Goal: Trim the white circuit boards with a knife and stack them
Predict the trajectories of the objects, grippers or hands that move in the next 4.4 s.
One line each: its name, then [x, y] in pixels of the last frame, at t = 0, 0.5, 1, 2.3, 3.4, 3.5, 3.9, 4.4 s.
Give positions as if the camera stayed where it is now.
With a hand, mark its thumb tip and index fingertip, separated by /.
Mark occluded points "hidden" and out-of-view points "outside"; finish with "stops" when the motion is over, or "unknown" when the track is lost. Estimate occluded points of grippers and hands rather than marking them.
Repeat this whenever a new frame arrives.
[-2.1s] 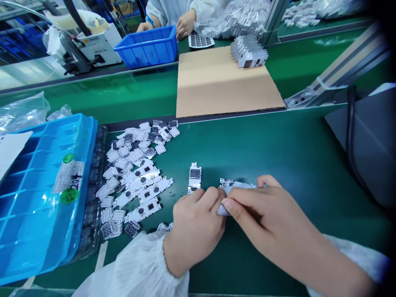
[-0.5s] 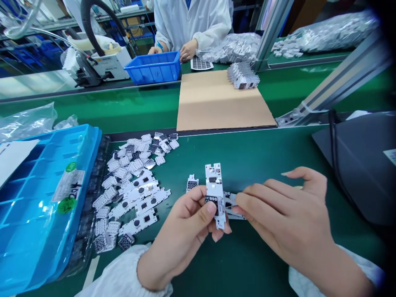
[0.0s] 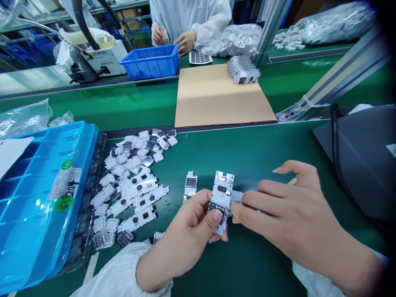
small knife with tan handle: [263, 198] [263, 197] [263, 154] [245, 187] [250, 203] [246, 209] [255, 176] [271, 183]
long white circuit board: [220, 202] [224, 204] [211, 152] [194, 144] stops
long white circuit board: hidden hidden [239, 205] [239, 205] [226, 210] [223, 221] [192, 191] [215, 211]
small black and white perforated piece: hidden hidden hidden hidden hidden hidden [243, 174] [251, 179]
left hand: [225, 205]/[227, 214] [231, 205]/[227, 212] [210, 155]/[211, 151] [164, 166]/[166, 159] [217, 186]/[224, 191] [220, 195]/[230, 205] [200, 190]/[198, 178] [206, 193]/[227, 185]
right hand: [246, 203]/[242, 213] [250, 201]/[252, 211] [256, 158]/[253, 160] [232, 195]/[231, 185] [233, 204]/[223, 197] [232, 208]/[217, 200] [241, 175]/[235, 167] [248, 185]/[244, 179]

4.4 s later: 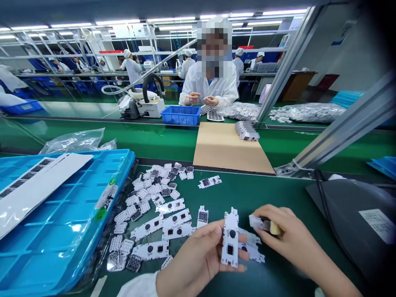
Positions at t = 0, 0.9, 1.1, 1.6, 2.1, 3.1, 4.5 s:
small knife with tan handle: [274, 229] [268, 254] [269, 259] [260, 256] [270, 263] [265, 267] [271, 243]
long white circuit board: [231, 238] [233, 249] [240, 260] [226, 247] [238, 254] [238, 247] [230, 254]
small black and white perforated piece: [257, 222] [250, 246] [245, 248] [237, 242] [245, 246] [243, 247] [229, 244]
left hand: [223, 223]/[238, 221] [241, 238]/[240, 243] [238, 236]/[246, 248] [240, 242]/[234, 238] [242, 248]/[256, 247] [245, 257]/[252, 266] [231, 236]/[238, 246]
right hand: [254, 227]/[250, 221] [249, 248]/[244, 235] [248, 250]/[239, 237] [244, 243]/[237, 233] [249, 246]/[244, 236] [248, 244]/[242, 237] [255, 236]/[254, 247]

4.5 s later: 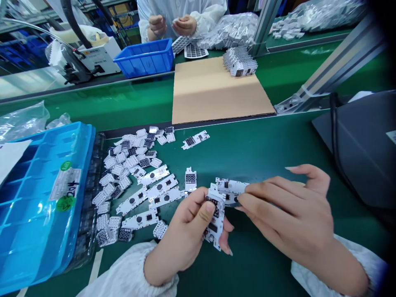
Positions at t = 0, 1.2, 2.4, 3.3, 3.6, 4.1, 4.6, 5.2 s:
small knife with tan handle: [266, 198] [271, 198] [249, 165] [248, 191] [259, 198] [230, 211] [239, 220] [237, 227]
long white circuit board: [215, 218] [219, 224] [206, 181] [208, 155] stops
long white circuit board: [232, 187] [232, 187] [232, 187] [226, 196] [196, 194] [190, 188] [205, 200] [205, 195]
small black and white perforated piece: [213, 207] [221, 215] hidden [215, 151] stops
small black and white perforated piece: hidden hidden hidden hidden hidden [208, 206] [213, 207] [216, 204]
left hand: [216, 200]/[225, 207] [226, 208]/[224, 220] [209, 181]/[206, 186] [221, 194]/[222, 188] [201, 192]/[210, 184] [190, 184]/[192, 177] [217, 202]/[218, 195] [210, 195]/[217, 191]
right hand: [246, 193]/[244, 205] [254, 201]/[247, 212] [246, 169]/[242, 165] [237, 206]/[235, 199] [221, 203]/[226, 192] [212, 207]/[205, 202] [219, 210]/[211, 200] [223, 206]/[221, 199]

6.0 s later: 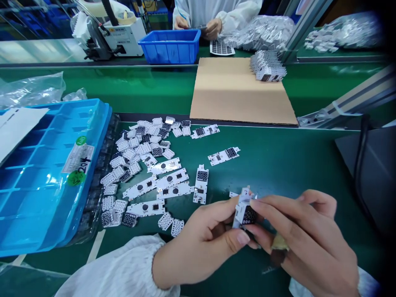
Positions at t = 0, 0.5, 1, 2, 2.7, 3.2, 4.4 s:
small knife with tan handle: [278, 248] [265, 244] [271, 230] [284, 203] [265, 219] [277, 190] [266, 182]
long white circuit board: [244, 210] [233, 214] [233, 215] [226, 219] [227, 228] [215, 212] [250, 170]
small black and white perforated piece: [249, 214] [237, 213] [224, 209] [224, 211] [227, 220] [215, 201] hidden
left hand: [252, 233]/[268, 201] [243, 217]/[258, 218] [238, 209]/[245, 205] [237, 209]/[239, 214] [246, 218]/[241, 228] [228, 196]/[231, 196] [169, 185]/[171, 174]
right hand: [255, 216]/[252, 207] [245, 213]/[242, 204] [239, 215]/[244, 198] [262, 197]/[258, 206] [264, 210]/[272, 227] [278, 188]/[267, 193] [251, 177]/[249, 173]

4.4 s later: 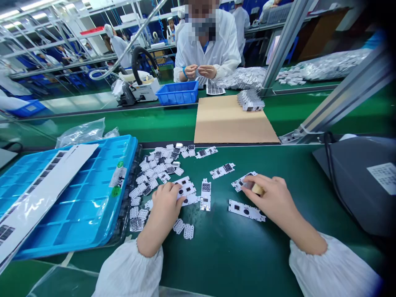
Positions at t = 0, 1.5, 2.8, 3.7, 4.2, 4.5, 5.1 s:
small knife with tan handle: [256, 189] [194, 177] [262, 209] [259, 213] [260, 213] [252, 215] [263, 206]
long white circuit board: [246, 211] [159, 210] [238, 204] [242, 215] [243, 212] [237, 206] [228, 209]
small black and white perforated piece: hidden [173, 182] [235, 186] [229, 184] [232, 183] [227, 186] [226, 179]
left hand: [181, 196]/[182, 187] [149, 210]/[142, 212] [233, 195]/[235, 181] [238, 201]/[247, 187] [240, 204]/[253, 195] [240, 203]/[245, 204] [230, 190]/[234, 203]
right hand: [243, 185]/[243, 183] [183, 183]/[185, 181] [245, 198]/[243, 192] [243, 199]/[242, 194] [245, 198]/[244, 194] [241, 199]/[239, 196] [246, 199]/[248, 194]

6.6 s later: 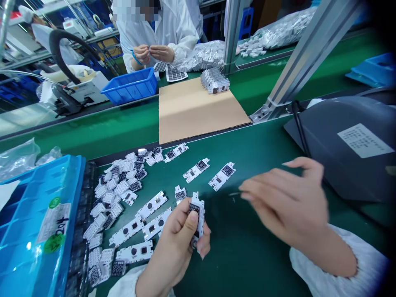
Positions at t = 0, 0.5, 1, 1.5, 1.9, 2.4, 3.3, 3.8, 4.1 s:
small knife with tan handle: [243, 193] [240, 184] [238, 182] [220, 175] [157, 158] [190, 171] [242, 219] [224, 238] [226, 236]
long white circuit board: [196, 219] [208, 217] [218, 201] [209, 198] stops
long white circuit board: [169, 228] [169, 228] [169, 228] [170, 222] [101, 264] [123, 260] [193, 232] [186, 252] [180, 229]
small black and white perforated piece: [195, 210] [207, 212] [218, 204] [204, 198] stops
small black and white perforated piece: hidden hidden hidden [149, 161] [146, 163] [175, 185] [207, 223] [189, 237] [190, 230]
left hand: [203, 209]/[202, 220] [211, 208]/[212, 214] [216, 218]/[213, 195] [177, 226]/[175, 216] [113, 238]/[146, 218] [133, 230]/[162, 215] [187, 232]/[199, 217] [195, 213]/[214, 214] [194, 217]/[203, 211]
right hand: [243, 187]/[240, 194] [237, 180]/[231, 185] [235, 178]/[232, 178] [204, 177]/[205, 170] [152, 164]/[155, 156] [172, 182]/[173, 170] [211, 227]/[210, 210] [200, 241]/[199, 226] [200, 230]/[202, 218]

